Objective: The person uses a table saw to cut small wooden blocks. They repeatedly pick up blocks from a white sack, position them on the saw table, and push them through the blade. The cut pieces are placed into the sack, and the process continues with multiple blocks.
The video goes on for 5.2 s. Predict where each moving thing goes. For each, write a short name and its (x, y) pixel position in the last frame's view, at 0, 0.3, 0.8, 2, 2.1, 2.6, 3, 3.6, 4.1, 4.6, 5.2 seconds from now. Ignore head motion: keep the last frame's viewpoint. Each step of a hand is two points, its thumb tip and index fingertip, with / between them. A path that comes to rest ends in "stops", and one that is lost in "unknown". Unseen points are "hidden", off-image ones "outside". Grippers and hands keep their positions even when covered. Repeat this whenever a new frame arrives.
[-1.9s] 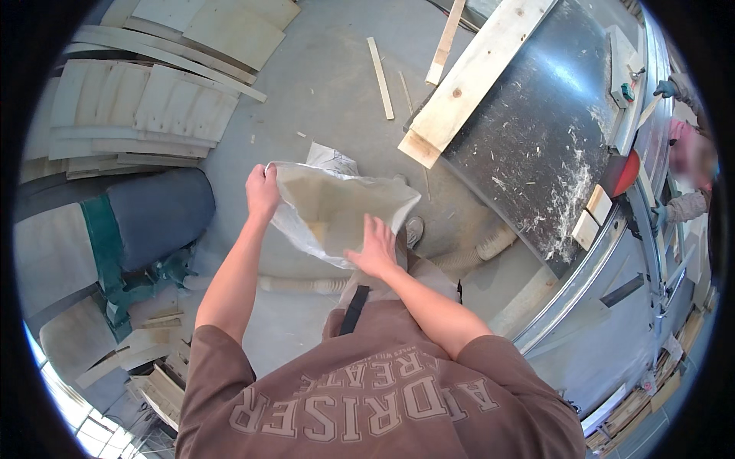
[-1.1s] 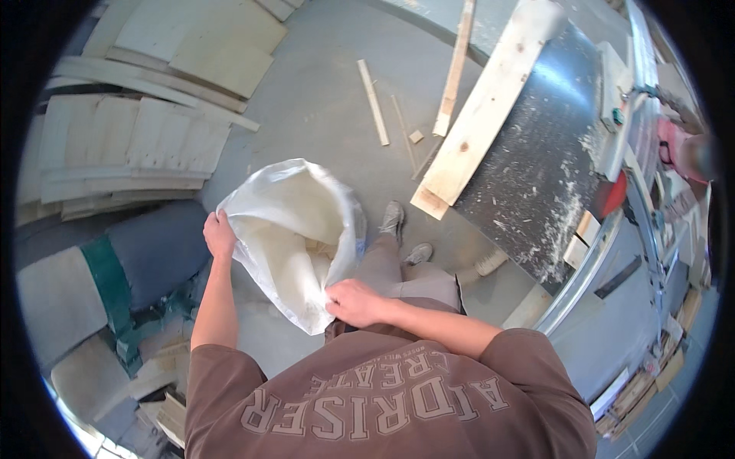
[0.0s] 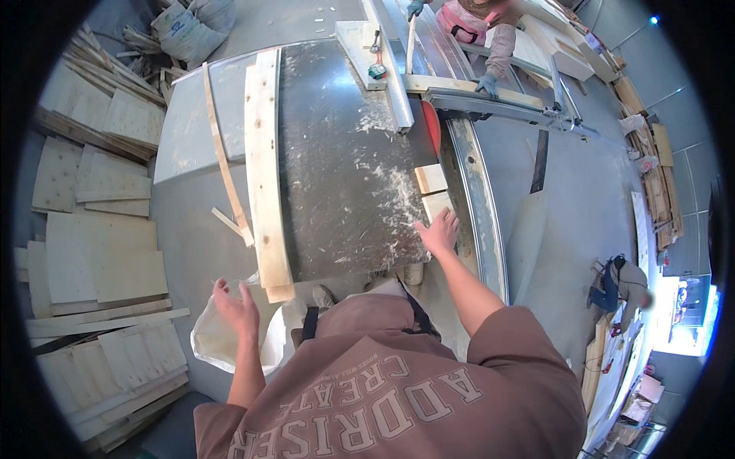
small square wooden block: (438, 207) (436, 205) (418, 183) (379, 237) (382, 236) (379, 240) stops
left hand: (240, 287)/(220, 281) (312, 263)/(294, 250) (340, 254)/(324, 239) (374, 248)/(364, 237) (375, 251)/(358, 222) (362, 247)/(367, 224) (379, 260)/(356, 237) (383, 264)/(370, 245) (380, 253)/(369, 243) (381, 261)/(367, 244) (365, 257)/(364, 232)
right hand: (419, 225)/(446, 209) (430, 221)/(454, 201) (427, 190)/(414, 164) (386, 256)/(392, 239) (391, 251)/(397, 218) (392, 250)/(387, 222) (379, 256)/(390, 244) (380, 257)/(390, 238) (380, 252)/(385, 240) (385, 258)/(393, 244) (389, 238)/(383, 225)

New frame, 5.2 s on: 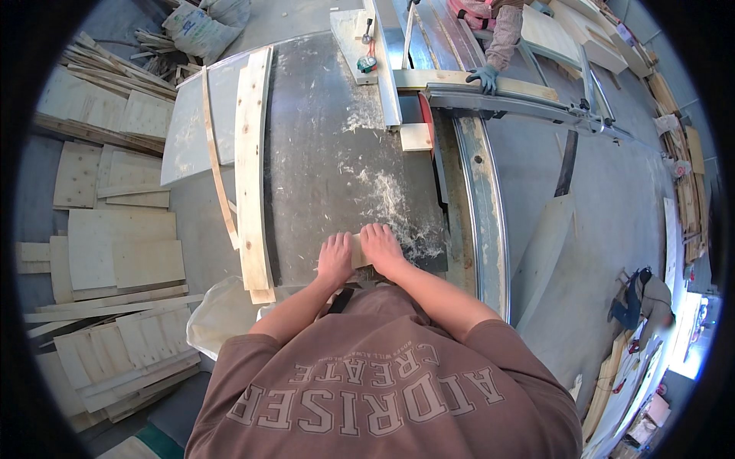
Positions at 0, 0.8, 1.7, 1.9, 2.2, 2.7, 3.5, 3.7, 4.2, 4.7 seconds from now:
small square wooden block: (416, 137) (416, 137) (416, 137) (420, 171) (390, 198) (360, 247) stops
left hand: (349, 264)/(348, 239) (351, 268)/(348, 240) (356, 269)/(342, 230) (354, 269)/(329, 236) (343, 261)/(326, 244) (352, 259)/(355, 247) (355, 262)/(354, 239) stops
right hand: (373, 247)/(368, 232) (372, 245)/(366, 233) (376, 212)/(405, 187) (406, 182)/(442, 175) (389, 218)/(408, 195) (366, 258)/(375, 229) (365, 248)/(363, 230) stops

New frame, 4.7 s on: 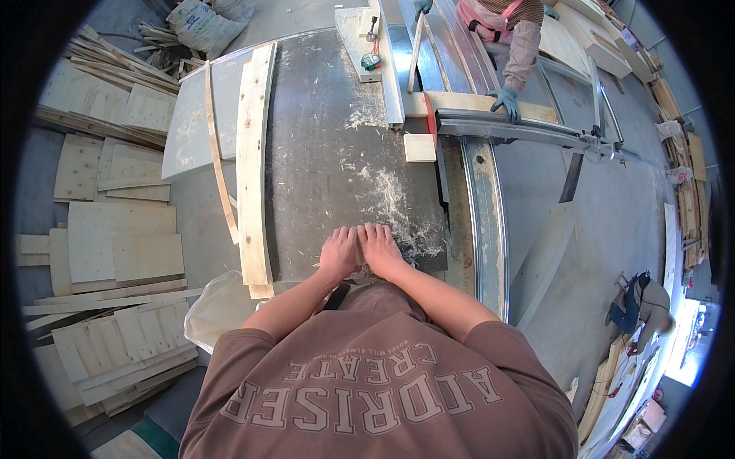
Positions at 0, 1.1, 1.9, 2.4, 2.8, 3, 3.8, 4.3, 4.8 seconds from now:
small square wooden block: (419, 148) (408, 192) (361, 243) (360, 248) stops
left hand: (357, 266)/(354, 235) (348, 259)/(325, 235) (360, 258)/(353, 241) (353, 267)/(350, 232) (352, 266)/(350, 235) (352, 266)/(350, 235) (352, 267)/(350, 235) (352, 267)/(350, 234) (362, 266)/(336, 225)
right hand: (365, 244)/(363, 229) (399, 213)/(422, 190) (361, 250)/(379, 228) (374, 257)/(365, 229) (371, 256)/(364, 230) (372, 256)/(364, 230) (370, 256)/(365, 230) (371, 257)/(365, 229) (405, 181)/(441, 177)

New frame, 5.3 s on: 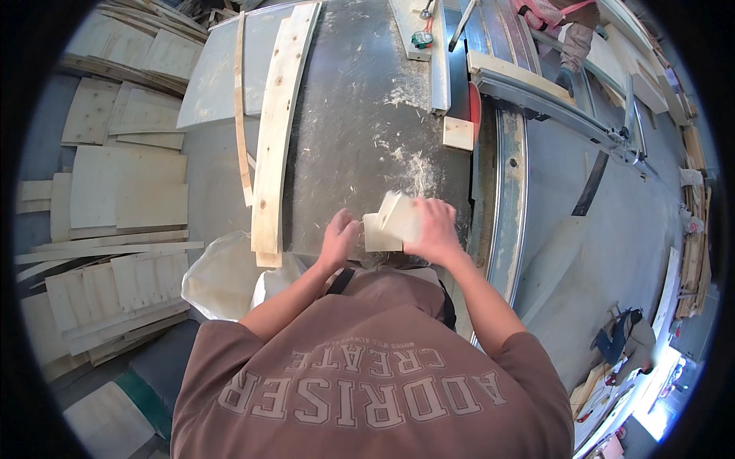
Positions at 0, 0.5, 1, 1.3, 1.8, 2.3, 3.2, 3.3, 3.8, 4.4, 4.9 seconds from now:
small square wooden block: (401, 217) (386, 234) (386, 238) (386, 238) (384, 237) (382, 236) (380, 235) (380, 235) (381, 232) hidden hidden
small square wooden block: (458, 133) (458, 133) (458, 133) (458, 133) (458, 133) (458, 133) (458, 133) (458, 133) (457, 168) (380, 234) (378, 226)
left hand: (358, 224)/(345, 210) (372, 229)/(374, 221) (370, 251)/(372, 207) (368, 250)/(371, 217) (367, 252)/(371, 216) (366, 253)/(371, 217) (368, 253)/(372, 216) (368, 253)/(371, 216) (373, 243)/(350, 202) (369, 222)/(367, 212) (375, 230)/(363, 213)
right hand: (408, 240)/(418, 202) (382, 228)/(408, 205) (393, 249)/(390, 209) (394, 244)/(390, 216) (394, 243)/(388, 213) (393, 244)/(388, 211) (391, 245)/(387, 211) (387, 247)/(386, 211) (440, 181)/(475, 175) (386, 251)/(389, 205) (381, 225)/(401, 208)

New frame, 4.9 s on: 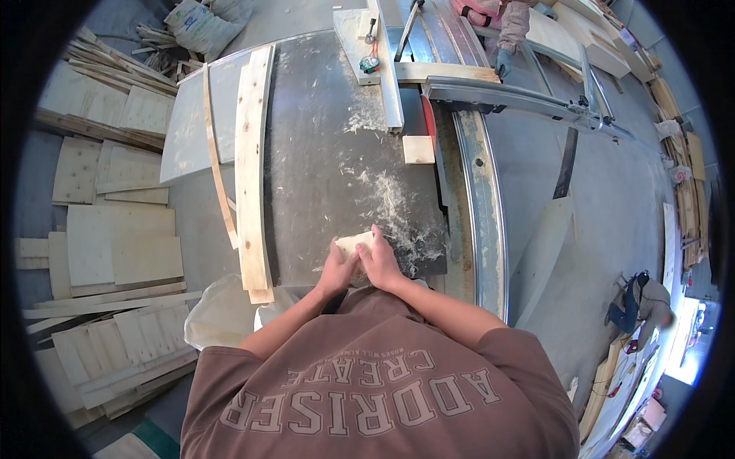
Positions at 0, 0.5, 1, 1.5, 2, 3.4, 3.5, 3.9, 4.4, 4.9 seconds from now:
small square wooden block: (418, 149) (418, 149) (418, 149) (418, 149) (418, 149) (422, 192) (420, 192) (342, 250) (352, 246) (354, 247)
left hand: (356, 252)/(342, 238) (355, 252)/(335, 237) (354, 252)/(336, 237) (354, 252)/(335, 237) (356, 251)/(336, 236) (268, 266)/(235, 254) (267, 266)/(234, 255) (352, 253)/(332, 238) (355, 247)/(352, 240) (353, 246)/(353, 240)
right hand: (359, 246)/(376, 227) (358, 245)/(375, 226) (359, 245)/(375, 227) (358, 246)/(375, 227) (358, 246)/(374, 227) (416, 210)/(443, 194) (414, 212)/(442, 196) (367, 274)/(352, 227) (355, 237)/(376, 228) (354, 237)/(376, 227)

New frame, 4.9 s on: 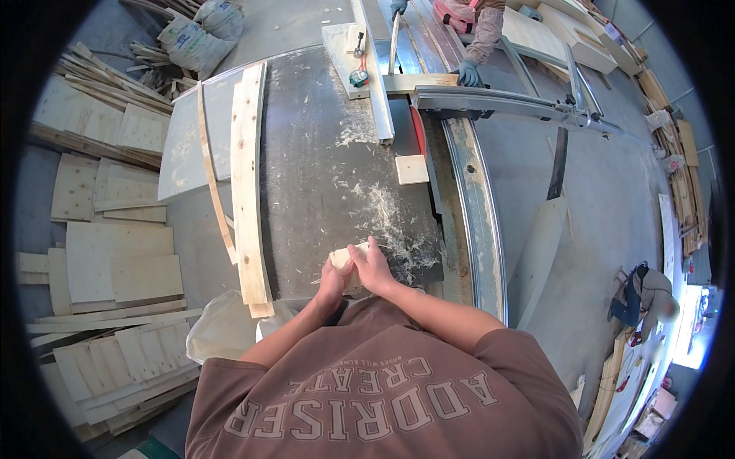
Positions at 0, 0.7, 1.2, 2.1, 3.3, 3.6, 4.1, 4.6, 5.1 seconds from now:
small square wooden block: (411, 169) (411, 169) (411, 169) (411, 169) (413, 189) (403, 208) (352, 264) stops
left hand: (349, 257)/(349, 251) (350, 259)/(339, 250) (351, 259)/(342, 249) (350, 258)/(345, 249) (339, 258)/(327, 255) (330, 256)/(329, 254) (333, 254)/(334, 251) (349, 255)/(331, 249) (349, 255)/(332, 247)
right hand: (349, 248)/(371, 237) (352, 246)/(370, 239) (353, 247)/(369, 238) (353, 247)/(369, 239) (400, 198)/(435, 185) (396, 228)/(419, 206) (350, 262)/(371, 220) (357, 250)/(368, 236) (355, 248)/(365, 234)

